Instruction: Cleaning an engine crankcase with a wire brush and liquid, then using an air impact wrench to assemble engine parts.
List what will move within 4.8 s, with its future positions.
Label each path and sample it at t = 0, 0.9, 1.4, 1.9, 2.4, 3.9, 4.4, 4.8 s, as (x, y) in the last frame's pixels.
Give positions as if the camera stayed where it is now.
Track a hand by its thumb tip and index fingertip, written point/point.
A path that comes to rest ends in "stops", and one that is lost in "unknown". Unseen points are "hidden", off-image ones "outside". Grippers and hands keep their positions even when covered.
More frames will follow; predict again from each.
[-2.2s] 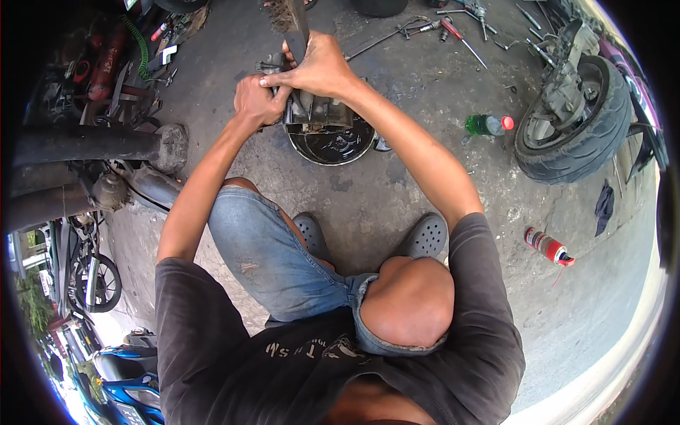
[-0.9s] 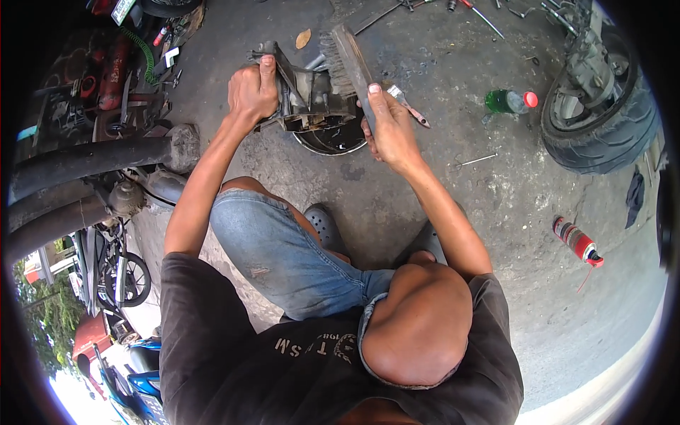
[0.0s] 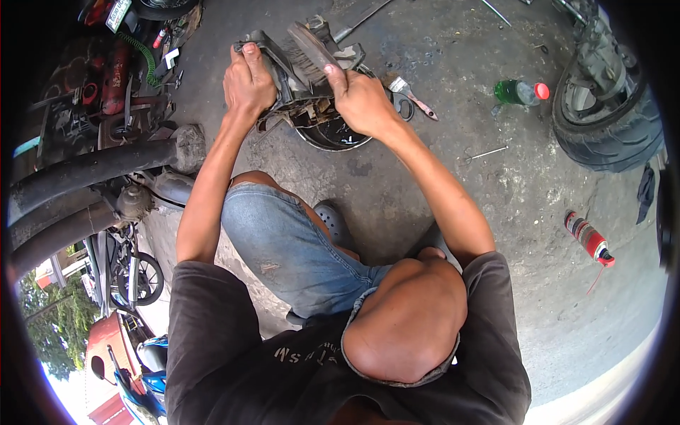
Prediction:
grey metal engine crankcase: (297, 79) (315, 78) (310, 79) (301, 76) (302, 75) (294, 84) (284, 83) (284, 85)
wooden-handled wire brush: (316, 53) (377, 68) (361, 60) (332, 63) (340, 62) (407, 39) (368, 37) (343, 44)
left hand: (259, 43)/(255, 54) (269, 39)/(269, 74) (270, 42)/(268, 76) (265, 40)/(267, 75) (261, 39)/(266, 75) (244, 42)/(246, 74) (232, 46)/(239, 77) (233, 47)/(239, 79)
right hand: (327, 68)/(343, 94) (387, 81)/(400, 101) (369, 75)/(388, 91) (347, 81)/(371, 96) (350, 86)/(370, 96) (393, 55)/(417, 44) (374, 54)/(398, 44) (361, 53)/(388, 42)

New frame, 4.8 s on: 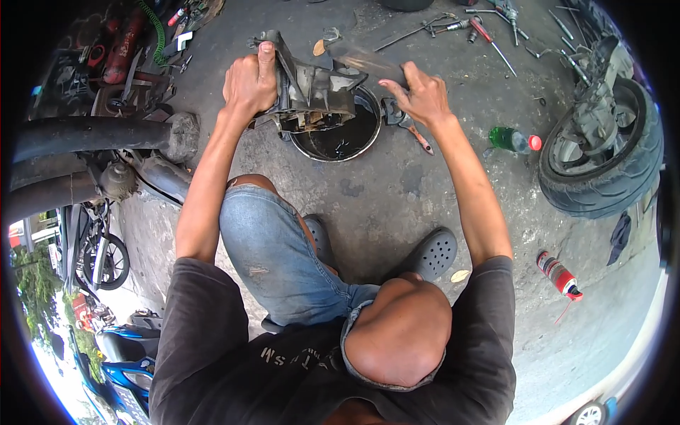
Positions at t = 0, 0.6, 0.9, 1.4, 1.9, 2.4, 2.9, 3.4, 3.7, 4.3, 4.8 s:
grey metal engine crankcase: (308, 90) (311, 93) (314, 90) (310, 88) (306, 86) (306, 84) (311, 76) (318, 71) (312, 74) (319, 74) (306, 75)
wooden-handled wire brush: (369, 64) (374, 76) (383, 86) (392, 83) (351, 94) (339, 87) (373, 77) (368, 75) (344, 75) (358, 73) (339, 70)
left hand: (272, 40)/(262, 73) (274, 43)/(262, 75) (272, 40)/(263, 71) (271, 42)/(259, 73) (262, 45)/(254, 71) (273, 35)/(263, 67) (274, 32)/(266, 67) (291, 32)/(276, 64) (290, 33)/(275, 66) (295, 28)/(276, 62) (275, 28)/(261, 64)
right hand: (384, 76)/(411, 71) (379, 95)/(396, 107) (387, 99)/(403, 109) (398, 96)/(405, 109) (365, 115)/(377, 122) (352, 108)/(363, 124) (370, 96)/(377, 115) (369, 90)/(377, 114) (352, 98)/(360, 121) (359, 92)/(368, 114) (344, 95)/(348, 112)

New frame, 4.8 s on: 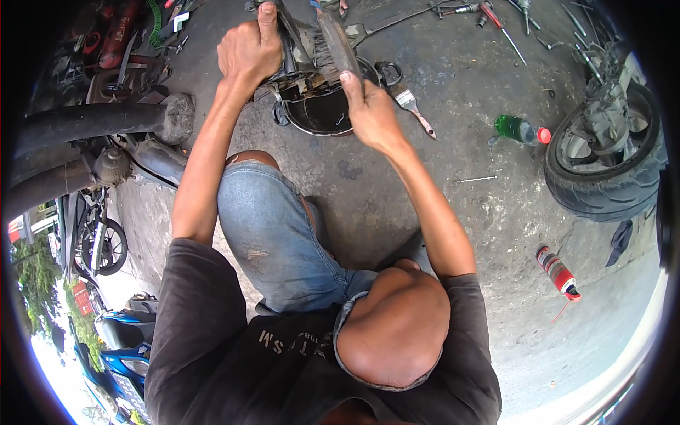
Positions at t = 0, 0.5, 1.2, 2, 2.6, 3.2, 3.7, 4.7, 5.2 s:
grey metal engine crankcase: (303, 53) (289, 57) (261, 87) (264, 96) (277, 101) (280, 103) (284, 108) (272, 104) (266, 102)
wooden-handled wire brush: (339, 48) (335, 47) (349, 52) (329, 63) (344, 72) (347, 17) (322, 29) (308, 35) (275, 36)
left hand: (269, 3)/(255, 42) (241, 9)/(238, 50) (176, 123)/(179, 106) (199, 128)/(180, 126) (198, 123)/(219, 104) (202, 125)/(220, 107) (212, 128)/(231, 108) (201, 112)/(188, 113) (237, 62)/(215, 69)
right hand: (344, 74)/(347, 92) (346, 68)/(365, 84) (361, 77)/(372, 102) (344, 77)/(350, 108) (362, 86)/(369, 114) (323, 54)/(338, 48) (315, 69)/(326, 63) (301, 69)/(326, 65) (273, 74)/(299, 62)

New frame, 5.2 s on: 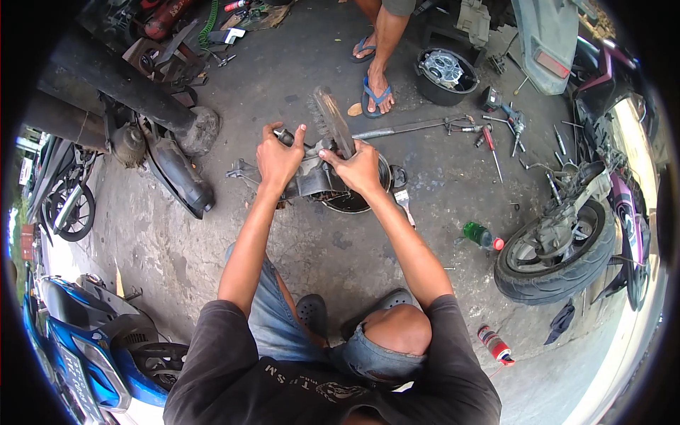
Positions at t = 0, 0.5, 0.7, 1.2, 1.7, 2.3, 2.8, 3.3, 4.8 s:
grey metal engine crankcase: (308, 173) (300, 167) (295, 166) (283, 175) (284, 167) (289, 161) (285, 164) (283, 173) (288, 167)
wooden-handled wire brush: (335, 123) (345, 157) (335, 157) (331, 170) (326, 160) (327, 148) (328, 146) (331, 151) (336, 153)
left hand: (299, 130)/(276, 124) (279, 127)/(260, 129) (272, 127)/(254, 129) (253, 138)/(238, 140) (258, 131)/(241, 136) (263, 125)/(247, 131) (260, 129)/(243, 135) (252, 135)/(233, 139) (259, 135)/(242, 140)
right hand: (324, 154)/(343, 151) (352, 172)/(357, 185) (343, 175)/(352, 186) (339, 181)/(349, 193) (332, 177)/(348, 189) (334, 162)/(345, 175) (337, 159)/(352, 171) (337, 164)/(354, 178) (344, 166)/(356, 178)

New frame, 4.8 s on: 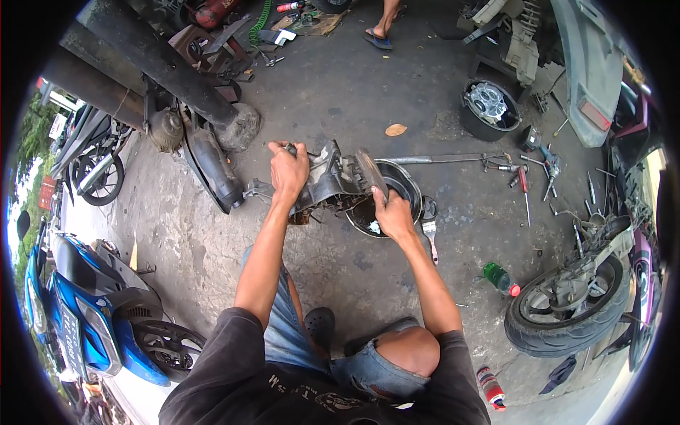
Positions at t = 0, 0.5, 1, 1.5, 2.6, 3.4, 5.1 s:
grey metal engine crankcase: (322, 181) (315, 180) (309, 181) (321, 178) (307, 187) stops
wooden-handled wire brush: (372, 174) (357, 172) (353, 174) (376, 175) (357, 180) (366, 190) (373, 192)
left hand: (298, 145)/(280, 147) (295, 140)/(278, 143) (290, 140)/(272, 141) (299, 140)/(281, 140) (285, 146)/(269, 148) (284, 144)/(268, 144) (292, 142)/(272, 142)
right hand: (377, 189)/(388, 203) (361, 192)/(377, 201) (358, 192)/(381, 188) (372, 189)/(387, 192) (360, 195)/(379, 199) (368, 205)/(389, 207) (372, 206)/(393, 210)

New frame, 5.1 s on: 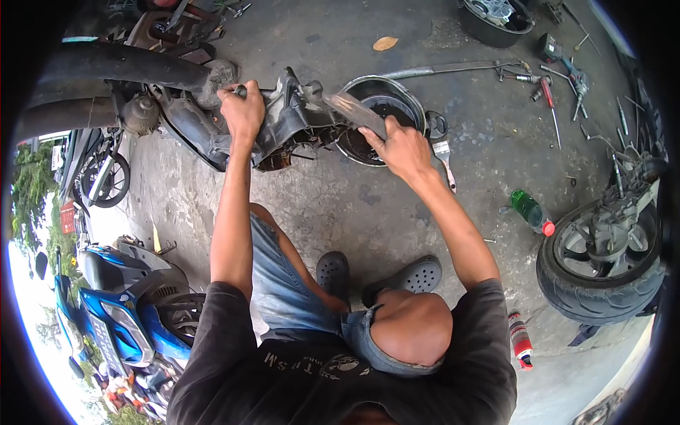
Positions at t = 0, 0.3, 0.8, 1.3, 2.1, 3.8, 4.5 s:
wooden-handled wire brush: (357, 113) (346, 108) (337, 95) (350, 114) (355, 111) (388, 140) (388, 140)
right hand: (358, 130)/(389, 131) (351, 125)/(382, 124) (342, 113)/(373, 110) (351, 130)/(380, 127) (359, 128)/(388, 125) unknown

